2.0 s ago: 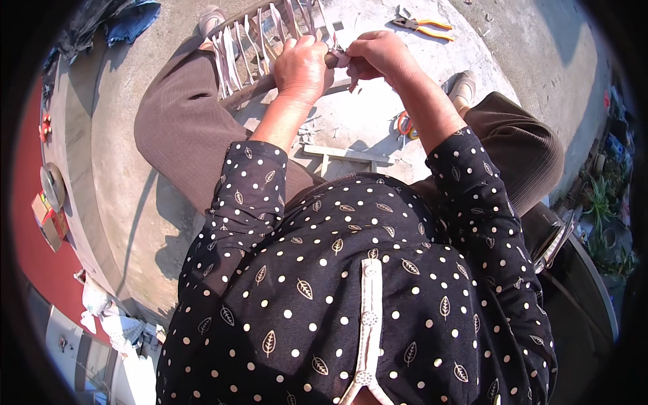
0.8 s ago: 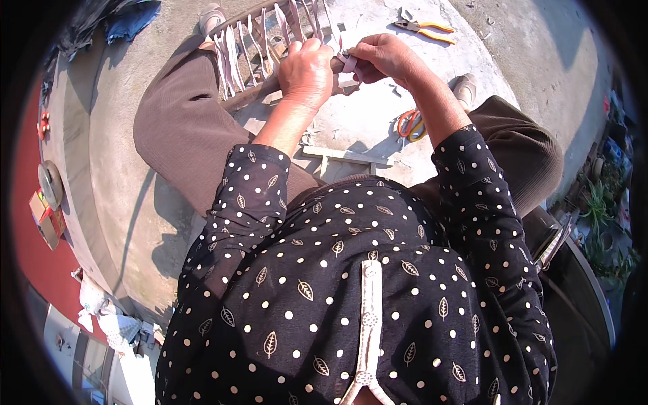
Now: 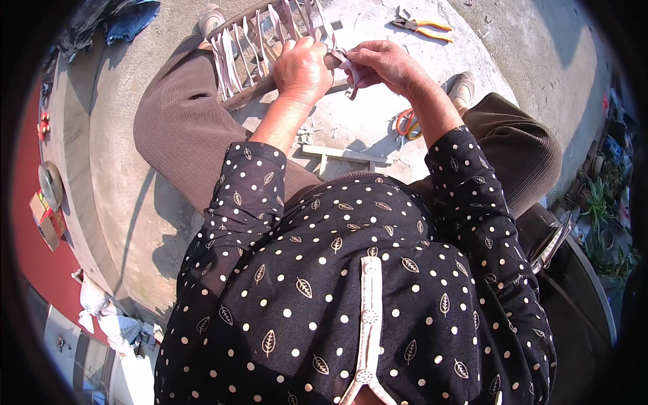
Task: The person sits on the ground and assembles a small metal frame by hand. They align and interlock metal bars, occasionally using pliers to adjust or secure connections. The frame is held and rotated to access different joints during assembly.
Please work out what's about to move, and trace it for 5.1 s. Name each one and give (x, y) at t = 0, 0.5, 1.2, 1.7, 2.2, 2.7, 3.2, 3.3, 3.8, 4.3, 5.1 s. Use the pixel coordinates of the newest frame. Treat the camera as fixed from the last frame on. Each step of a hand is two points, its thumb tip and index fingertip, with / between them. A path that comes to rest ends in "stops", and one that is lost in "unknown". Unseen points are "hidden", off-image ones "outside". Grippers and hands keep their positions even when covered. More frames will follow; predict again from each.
folding stool frame with woven straps: (271, 53) (272, 52) (270, 53) (270, 51) (271, 51) (271, 52) (272, 54) (274, 53) (290, 58) (301, 63) (309, 55)
pale fabric strap: (351, 73) (354, 82) (348, 82) (345, 83) (347, 80) (349, 75) (352, 77) (354, 77) (372, 88) (378, 100) (371, 91)
left hand: (326, 62)/(323, 56) (324, 65)/(323, 59) (322, 63)/(321, 57) (323, 59)/(322, 55) (325, 64)/(323, 55) (326, 60)/(324, 55) (343, 70)/(330, 52) (349, 76)/(339, 51) (354, 82)/(357, 59) (365, 89)/(367, 72) (365, 94)/(366, 77)
right hand: (351, 55)/(346, 62) (351, 59)/(345, 64) (351, 55)/(344, 62) (345, 64)/(343, 72) (351, 66)/(344, 71) (355, 54)/(347, 58) (346, 52)/(340, 62) (351, 55)/(343, 64) (373, 88)/(362, 94) (378, 108)/(374, 115) (376, 101)/(373, 102)

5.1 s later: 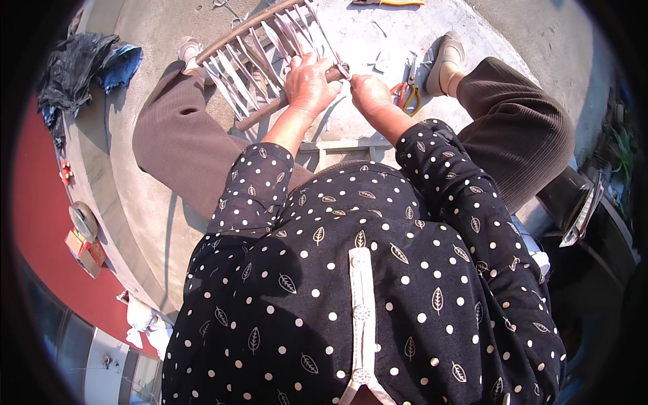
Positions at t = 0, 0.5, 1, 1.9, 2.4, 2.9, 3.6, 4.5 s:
folding stool frame with woven straps: (271, 63) (271, 62) (271, 62) (270, 60) (271, 61) (263, 53) (280, 87) (282, 91)
pale fabric strap: (348, 78) (347, 95) (346, 100) (348, 93) (344, 88) (330, 74) (297, 54) (292, 56)
left hand: (337, 84)/(333, 67) (341, 86)/(333, 66) (343, 81)/(334, 63) (333, 75)/(324, 53) (323, 85)/(321, 78) (302, 73)/(295, 59) (290, 65)/(290, 56) (297, 73)/(289, 67)
right hand: (355, 87)/(354, 89) (352, 109)/(352, 109) (348, 109)/(348, 115) (352, 107)/(354, 112) (347, 105)/(348, 111) (334, 91)/(335, 98) (297, 75)/(295, 76) (289, 83)/(287, 94)

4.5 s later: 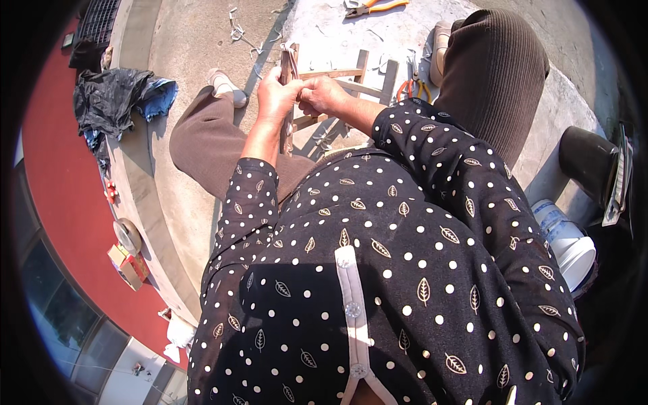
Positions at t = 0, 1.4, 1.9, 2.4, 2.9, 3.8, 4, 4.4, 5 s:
folding stool frame with woven straps: (291, 99) (321, 88) stops
pale fabric strap: (295, 69) (342, 66) (342, 61) (344, 59) (343, 62) (330, 74) (330, 72) (332, 65) (348, 56)
left hand: (300, 81)/(293, 78) (332, 98)/(322, 75) (332, 90)/(321, 68) (329, 86)/(321, 68) (324, 83)/(315, 65) (328, 76)/(318, 65) (329, 77)/(319, 67) (330, 77)/(320, 64) (338, 75)/(327, 66)
right hand: (296, 92)/(297, 102) (325, 66)/(321, 68) (332, 65)/(331, 58) (337, 52)/(339, 48) (349, 52)/(347, 51) (327, 72)/(329, 76) (328, 69)/(331, 72) (332, 69)/(334, 73) (347, 59)/(344, 58)

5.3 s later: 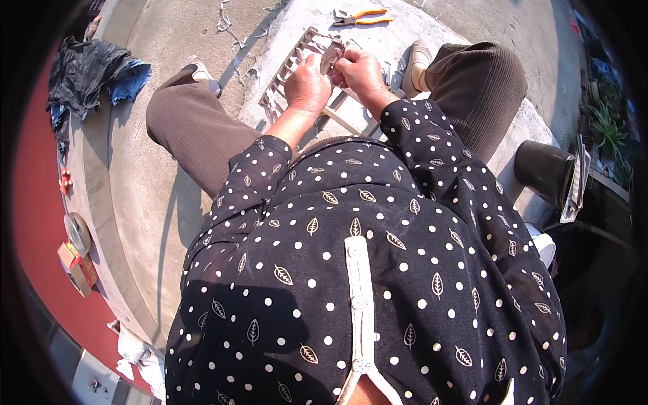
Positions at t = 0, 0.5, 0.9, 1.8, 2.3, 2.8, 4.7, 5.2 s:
pale fabric strap: (335, 63) (329, 69) (332, 67) (333, 64) (329, 66) (336, 62) (349, 50) (346, 58)
left hand: (325, 74)/(318, 64) (322, 74)/(315, 64) (320, 74)/(316, 65) (324, 75)/(319, 64) (318, 74)/(311, 63) (324, 77)/(319, 66) (327, 83)/(322, 69) (331, 87)/(324, 70)
right hand: (337, 62)/(334, 64) (332, 67)/(331, 65) (331, 67)/(332, 68) (333, 61)/(327, 61) (333, 63)/(329, 64) (335, 64)/(332, 65) (347, 40)/(347, 42) (341, 67)/(342, 72)

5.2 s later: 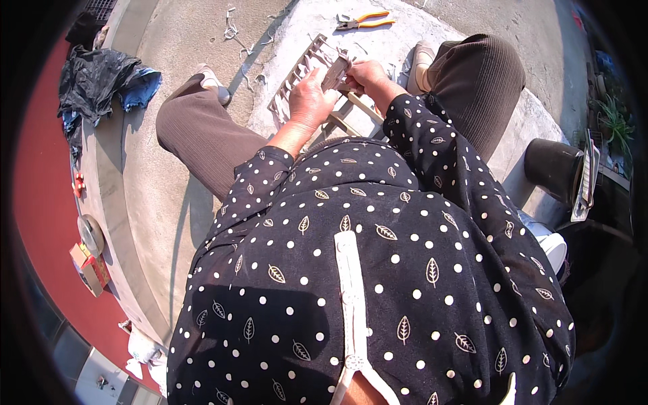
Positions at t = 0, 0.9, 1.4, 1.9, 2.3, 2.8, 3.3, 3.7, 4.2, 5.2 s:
pale fabric strap: (348, 62) (338, 72) (331, 81) (327, 77) (325, 75) (323, 72) (330, 68) (329, 66) (326, 64) (320, 64)
left hand: (333, 91)/(326, 75) (330, 81)/(316, 67) (322, 76)/(309, 60) (319, 71)/(317, 51) (314, 73)/(320, 57) (323, 75)/(324, 65) (326, 75)/(325, 68) (326, 74)/(324, 67) (324, 71)/(321, 65) (312, 69)/(306, 67)
right hand: (344, 71)/(345, 76) (348, 77)/(350, 81) (338, 83)/(340, 82) (332, 80)/(334, 80) (330, 78)/(331, 77) (328, 73)/(325, 76) (334, 59)/(333, 63) (334, 60)/(330, 62) (329, 66)/(326, 62) (327, 66)/(324, 68)

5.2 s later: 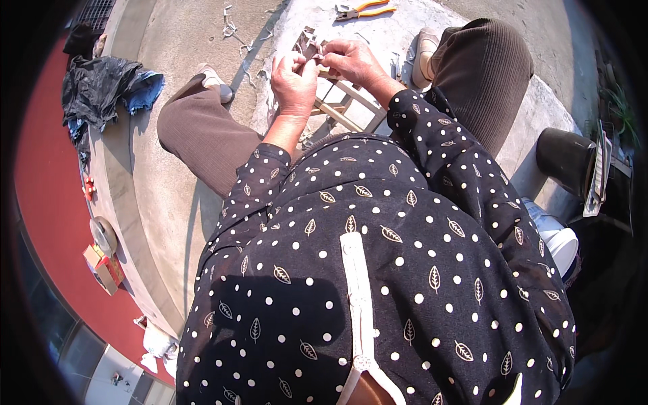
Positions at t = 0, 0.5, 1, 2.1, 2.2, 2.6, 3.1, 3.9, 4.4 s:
folding stool frame with woven straps: (304, 78) (301, 80) (300, 82) (293, 86) stops
pale fabric strap: (319, 57) (318, 57) (314, 59) (296, 67) (294, 67) (297, 66) (297, 66) (299, 64) (294, 67)
left hand: (311, 62)/(305, 60) (313, 61)/(309, 54) (308, 61)/(310, 57) (293, 71)/(292, 64) (291, 71)/(290, 65) (296, 70)/(294, 63) (294, 71)/(294, 65) (298, 69)/(297, 65) (293, 71)/(292, 64)
right hand: (326, 59)/(323, 60) (322, 59)/(320, 59) (318, 62)/(316, 65) (301, 67)/(297, 66) (301, 69)/(297, 69) (303, 69)/(300, 67) (305, 66)/(300, 62) (306, 66)/(301, 60) (301, 71)/(299, 68)

